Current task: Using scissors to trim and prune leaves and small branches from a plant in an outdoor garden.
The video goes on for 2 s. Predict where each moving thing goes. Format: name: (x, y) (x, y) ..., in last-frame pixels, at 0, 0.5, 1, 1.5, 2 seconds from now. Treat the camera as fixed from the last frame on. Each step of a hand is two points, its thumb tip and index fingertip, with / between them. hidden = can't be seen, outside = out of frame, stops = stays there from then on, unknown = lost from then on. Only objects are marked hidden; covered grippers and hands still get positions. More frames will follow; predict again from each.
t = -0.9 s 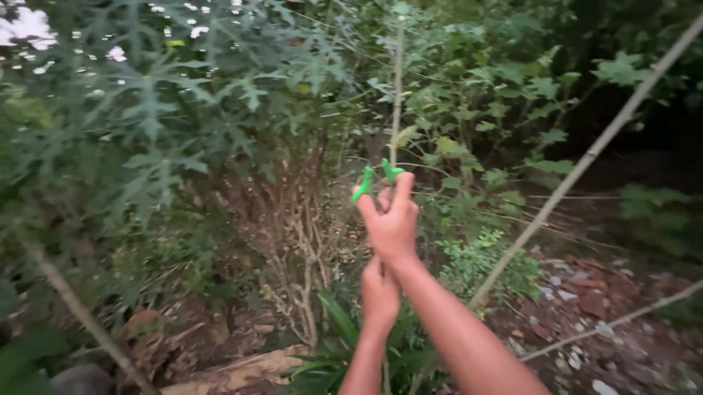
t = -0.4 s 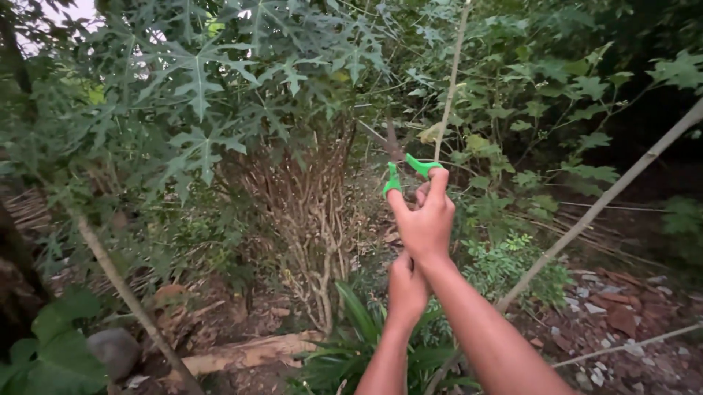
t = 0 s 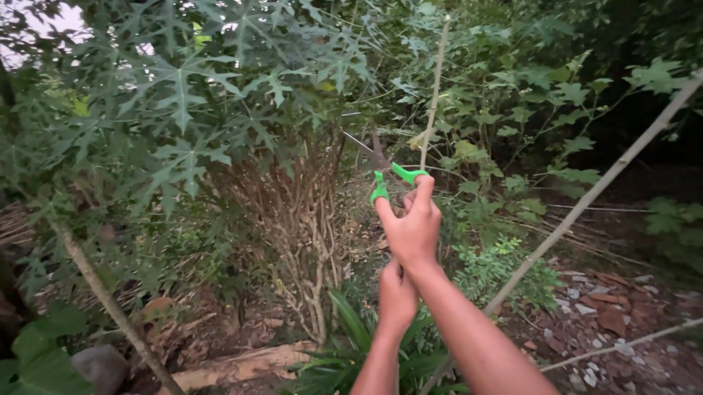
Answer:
green-handled scissors: (382, 162) (389, 163) (366, 162) (372, 157) (425, 124)
thin bare plant stem: (427, 138) (431, 142) (410, 138) (415, 144) (440, 162)
left hand: (417, 260)/(421, 258) (413, 262)/(419, 259) (466, 311)/(424, 252) (448, 316)/(439, 299) (441, 308)/(430, 308)
right hand: (380, 197)/(411, 185) (386, 195)/(417, 177) (372, 195)/(400, 173) (374, 193)/(405, 170) (411, 168)/(446, 154)

